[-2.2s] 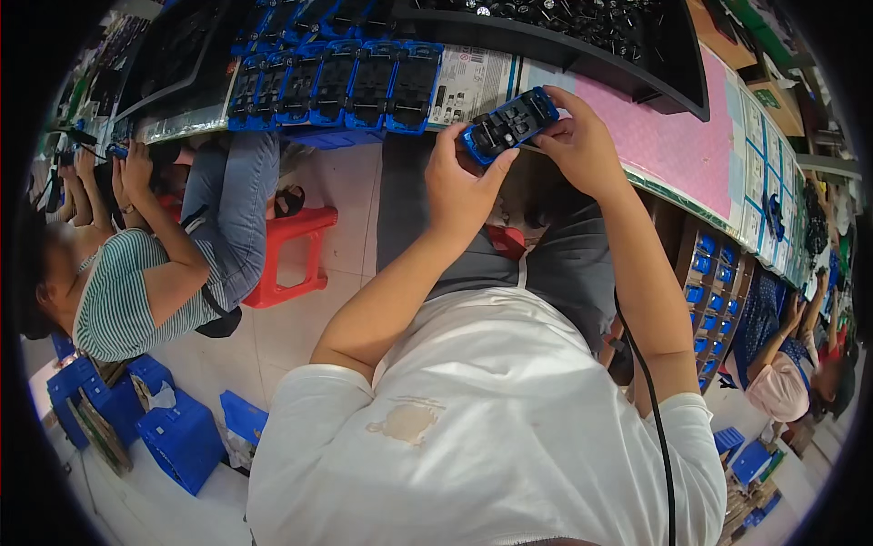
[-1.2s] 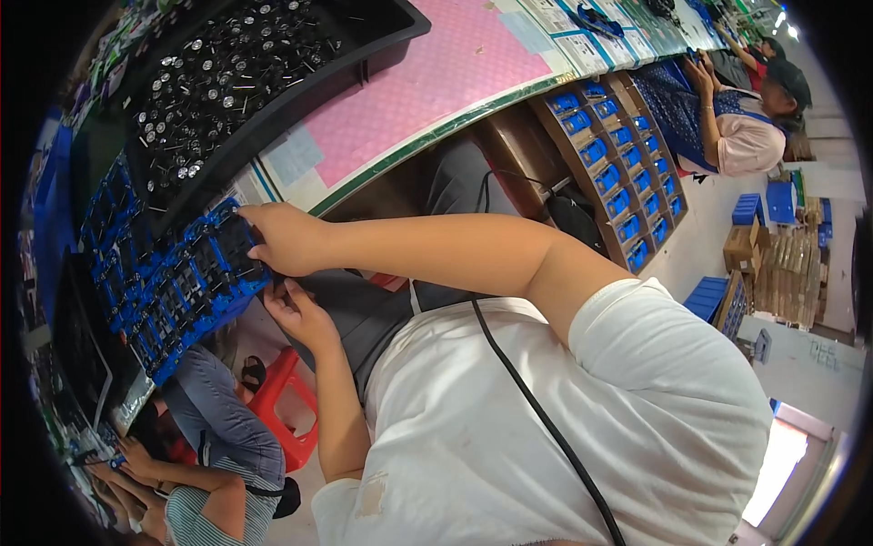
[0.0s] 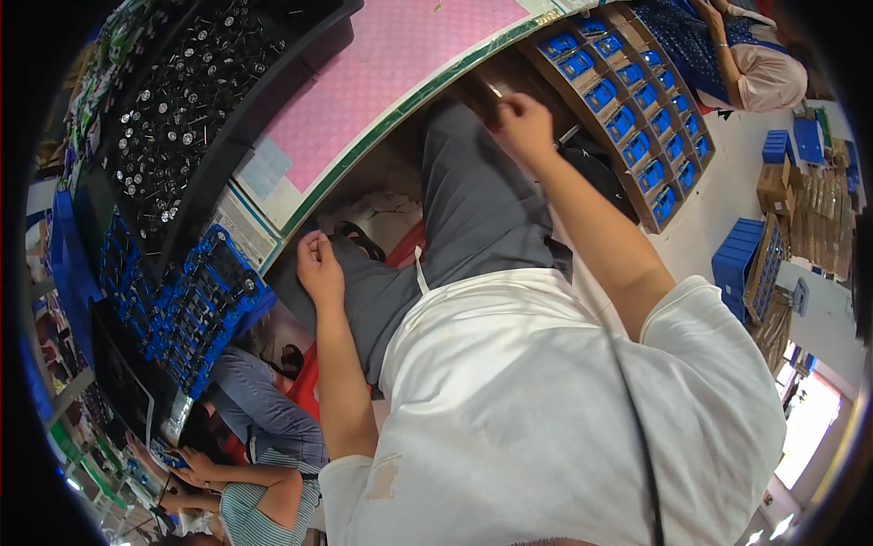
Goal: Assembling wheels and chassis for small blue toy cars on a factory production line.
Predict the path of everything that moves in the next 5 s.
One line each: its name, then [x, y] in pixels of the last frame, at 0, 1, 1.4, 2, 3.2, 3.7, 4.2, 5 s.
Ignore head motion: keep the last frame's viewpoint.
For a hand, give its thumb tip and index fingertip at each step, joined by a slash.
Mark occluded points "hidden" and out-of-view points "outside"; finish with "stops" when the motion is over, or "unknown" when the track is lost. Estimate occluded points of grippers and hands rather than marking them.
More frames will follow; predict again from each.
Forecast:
left hand: [322, 237]/[321, 235] [329, 224]/[328, 224] [355, 206]/[356, 207] [376, 221]/[378, 218] [364, 211]/[369, 211] [372, 196]/[375, 195] [307, 245]/[304, 245] [291, 289]/[291, 289]
right hand: [503, 107]/[501, 104] [629, 154]/[628, 158] [659, 220]/[655, 227] [657, 216]/[642, 223] [624, 233]/[612, 239] [639, 182]/[630, 185] [477, 171]/[481, 156] [488, 131]/[489, 133]

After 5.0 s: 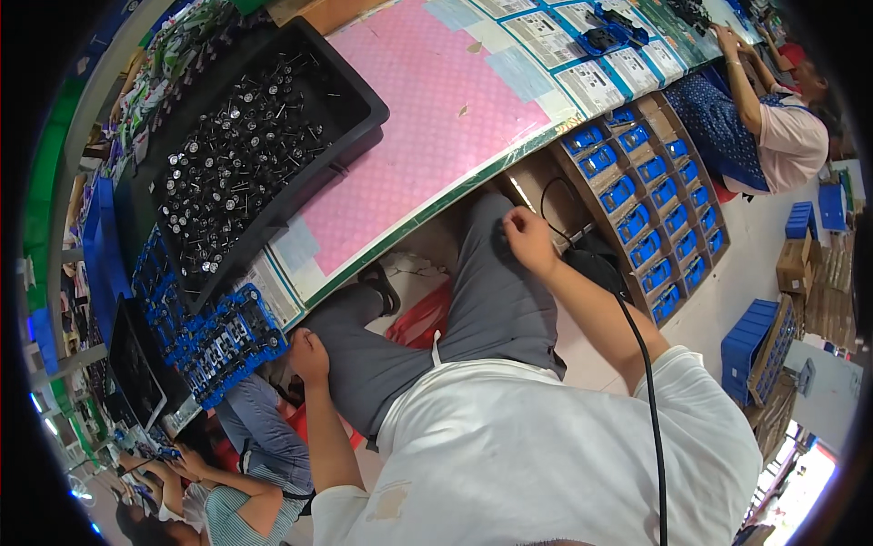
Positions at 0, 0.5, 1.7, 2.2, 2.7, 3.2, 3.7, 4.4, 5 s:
blue toy car chassis: hidden hidden [363, 301] [316, 285] [333, 284] [328, 286] [347, 278] [345, 312] [299, 276]
axle with black wheels: hidden hidden hidden [322, 227] [346, 283] [352, 280] [377, 276] [372, 312] [316, 278]
axle with black wheels: hidden hidden hidden hidden hidden hidden [304, 253] [331, 307] [286, 268]
left hand: [309, 335]/[309, 334] [315, 326]/[314, 325] [363, 302]/[370, 277] [319, 287]/[336, 279] [337, 287]/[344, 275] [330, 290]/[343, 279] [354, 282]/[359, 266] [361, 314]/[358, 287] [335, 354]/[331, 340]
right hand: [505, 224]/[506, 225] [630, 113]/[624, 90] [333, 101]/[305, 94] [334, 247]/[316, 208] [360, 298]/[335, 260] [331, 126]/[308, 113] [312, 274]/[297, 232] [365, 343]/[334, 282] [314, 296]/[303, 249]

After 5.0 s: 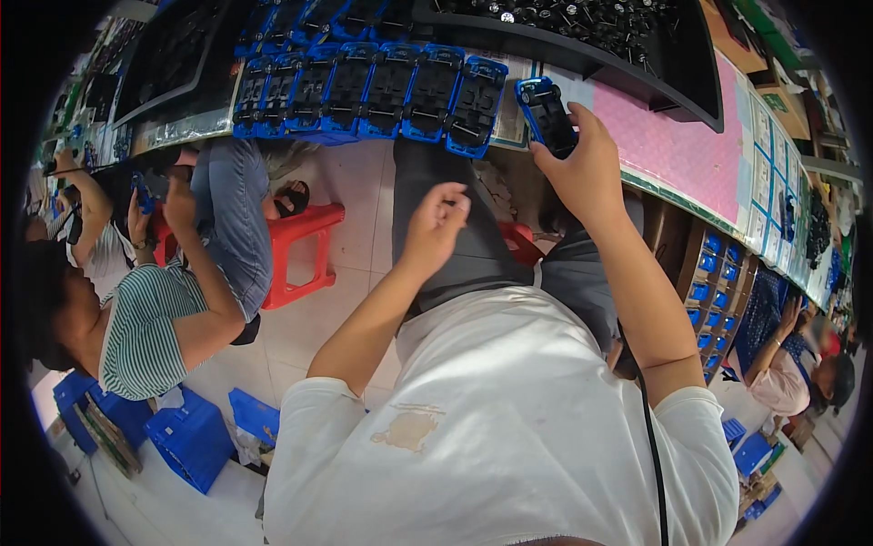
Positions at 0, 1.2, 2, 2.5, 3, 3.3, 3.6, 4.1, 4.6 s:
blue toy car chassis: [476, 106] [435, 96] [428, 91] stops
blue toy car chassis: [547, 117] [482, 98] [474, 97] stops
blue toy car chassis: hidden hidden hidden [781, 207] [776, 211] [714, 203] [592, 194] [554, 188] [566, 167]
left hand: [467, 205]/[467, 188] [241, 113]/[226, 134] [416, 167]/[403, 157] [411, 162]/[396, 144] [430, 162]/[418, 149] [582, 236]/[582, 206] [604, 208]/[599, 176] [565, 196]/[561, 178] [578, 174]/[576, 162]
right hand: [539, 145]/[572, 107] [457, 142]/[510, 85] [743, 216]/[743, 217] [771, 215]/[792, 221] [768, 219]/[781, 222] [709, 221]/[726, 200] [670, 182]/[680, 150] [667, 89]/[659, 73] [647, 186]/[647, 167]

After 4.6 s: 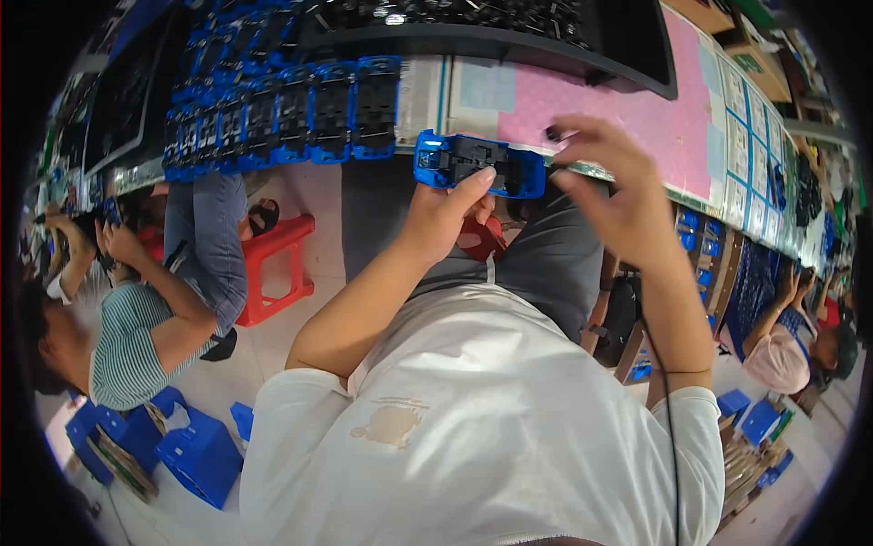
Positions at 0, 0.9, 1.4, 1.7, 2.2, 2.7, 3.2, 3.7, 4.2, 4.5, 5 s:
blue toy car chassis: [479, 165] [479, 178] [485, 175] [500, 182] [492, 201] [491, 124] [462, 102] [465, 106] [428, 108] [424, 110] [417, 113]
axle with black wheels: [555, 150] [512, 181] [521, 179] [523, 192] [526, 215] [521, 130] [480, 126] [458, 130] [426, 135] hidden hidden
axle with black wheels: hidden hidden [529, 117] [483, 180] [463, 191] [461, 118] [444, 81] [471, 77] [426, 80] hidden hidden
left hand: [490, 171]/[491, 158] [488, 185]/[486, 164] [496, 185]/[493, 164] [514, 216]/[511, 186] [512, 217]/[508, 190] [462, 211]/[460, 176] [422, 192]/[426, 183] [431, 188]/[438, 183] [425, 191]/[431, 182] [418, 186]/[424, 178] [425, 179]/[430, 174]
right hand: [572, 173]/[568, 152] [571, 36]/[572, 21] [543, 143]/[549, 127] [494, 211]/[499, 167] [509, 251]/[513, 172] [516, 149]/[515, 101] [462, 144]/[489, 81] [465, 158]/[495, 92] [423, 161]/[453, 94] [445, 164]/[471, 113] [713, 181]/[720, 178]

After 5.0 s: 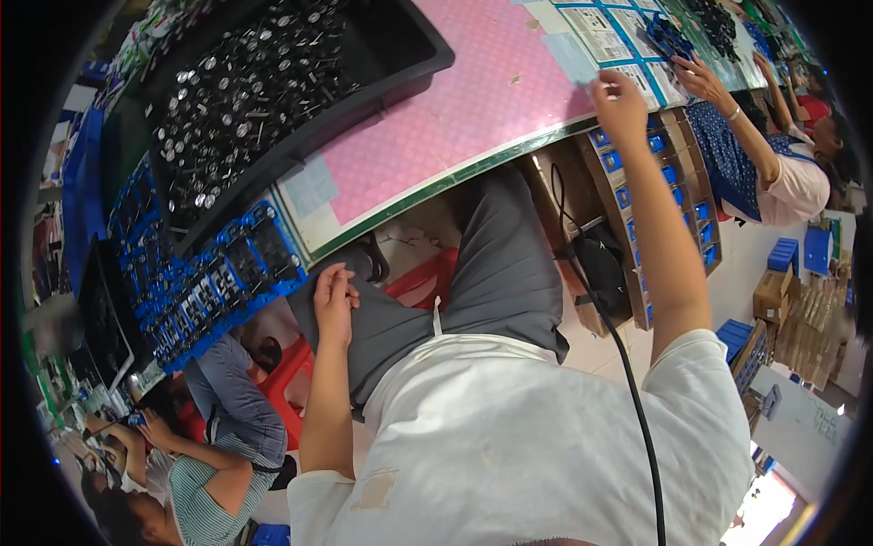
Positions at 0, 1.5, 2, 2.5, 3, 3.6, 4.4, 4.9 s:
blue toy car chassis: hidden [375, 235] [343, 248] [352, 239] [356, 245] [360, 242] [316, 329] [207, 378]
axle with black wheels: hidden hidden [332, 56] [367, 239] [384, 239] [364, 283] [340, 340] [228, 386]
axle with black wheels: hidden hidden hidden hidden hidden [311, 269] [283, 331] [187, 373]
left hand: [340, 274]/[344, 266] [376, 246]/[376, 221] [340, 257]/[336, 220] [353, 246]/[344, 218] [354, 254]/[348, 222] [375, 259]/[362, 226] [307, 346]/[294, 307] [200, 385]/[197, 368]
right hand: [592, 85]/[599, 76] [383, 127]/[366, 98] [328, 58]/[323, 43] [385, 267]/[356, 204] [396, 44]/[370, 32] [334, 283]/[298, 239] [393, 146]/[391, 136] [431, 120]/[429, 113]

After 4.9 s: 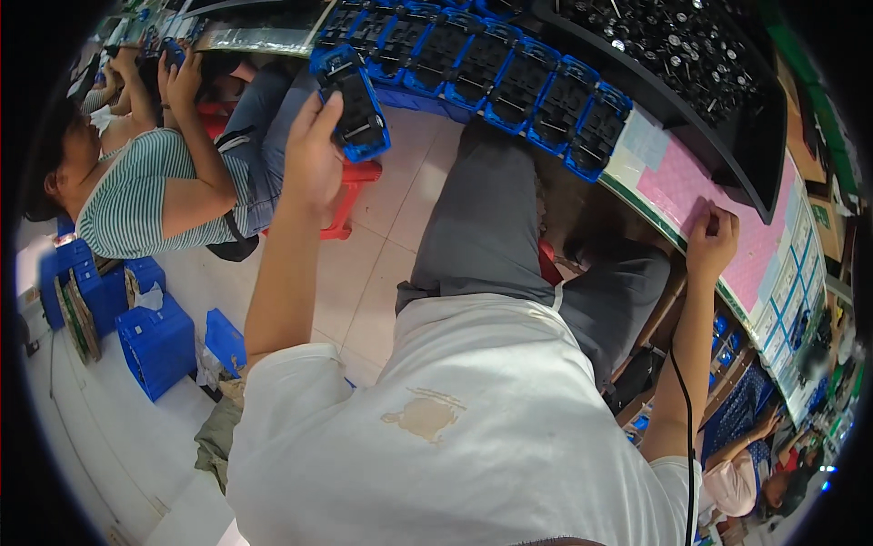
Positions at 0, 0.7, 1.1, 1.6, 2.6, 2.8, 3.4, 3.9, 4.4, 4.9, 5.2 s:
blue toy car chassis: [351, 102] [287, 39] [313, 28] [317, 24] hidden hidden hidden hidden hidden hidden hidden
blue toy car chassis: hidden hidden hidden hidden [802, 328] [802, 328] [766, 291] [672, 247] [667, 217] [666, 218] [661, 211]
axle with black wheels: hidden hidden hidden hidden hidden hidden hidden [714, 127] [688, 233] [668, 237] [668, 234]
left hand: [339, 98]/[352, 81] [283, 32]/[293, 29] [309, 16]/[314, 19] [304, 30]/[297, 27] [475, 188]/[479, 183] [479, 187]/[483, 183] [663, 302]/[677, 267] [649, 246]/[651, 228] [654, 227]/[650, 203] [655, 230]/[651, 202] [649, 227]/[645, 197]
right hand: [709, 211]/[712, 206] [710, 212]/[713, 209] [710, 213]/[713, 211] [708, 214]/[711, 211] [770, 305]/[779, 315] [784, 321]/[798, 336] [744, 301]/[764, 296] [714, 137]/[723, 140] [689, 255]/[698, 240] [657, 265]/[677, 258] [663, 261]/[684, 252]

